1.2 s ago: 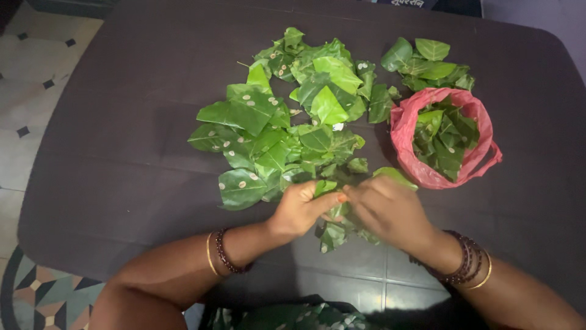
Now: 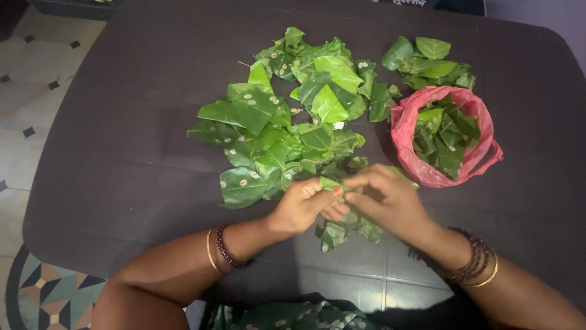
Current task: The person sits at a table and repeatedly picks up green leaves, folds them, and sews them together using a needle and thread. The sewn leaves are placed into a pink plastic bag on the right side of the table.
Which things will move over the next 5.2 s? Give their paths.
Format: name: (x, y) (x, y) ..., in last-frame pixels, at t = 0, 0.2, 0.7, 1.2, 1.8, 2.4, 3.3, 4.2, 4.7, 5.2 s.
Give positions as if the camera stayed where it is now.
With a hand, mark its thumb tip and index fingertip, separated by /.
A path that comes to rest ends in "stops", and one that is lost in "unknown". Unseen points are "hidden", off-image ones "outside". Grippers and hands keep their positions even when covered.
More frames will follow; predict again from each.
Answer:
small folded green leaf: (331, 185) (334, 187) (328, 184) (461, 130) hidden hidden hidden hidden hidden hidden
light green leaf: (399, 174) (399, 174) (399, 174) (399, 174) (399, 174) (384, 186) (347, 208) (344, 211) stops
small dark spotted leaf: (332, 236) (332, 236) (332, 236) (343, 224) (343, 197) hidden hidden hidden hidden hidden
left hand: (336, 192)/(343, 197) (335, 194)/(344, 196) (335, 190)/(343, 192) (349, 229)/(359, 200) (341, 209)/(348, 185) (341, 209)/(350, 194) (341, 209)/(341, 205) (343, 202)/(349, 201) (345, 200)/(347, 206) (342, 195)/(351, 201)
right hand: (350, 201)/(348, 185) (350, 197)/(350, 187) (351, 209)/(346, 187) (465, 131)/(460, 132) (439, 131)/(431, 120) (407, 185)/(413, 183) (356, 196)/(351, 188) stops

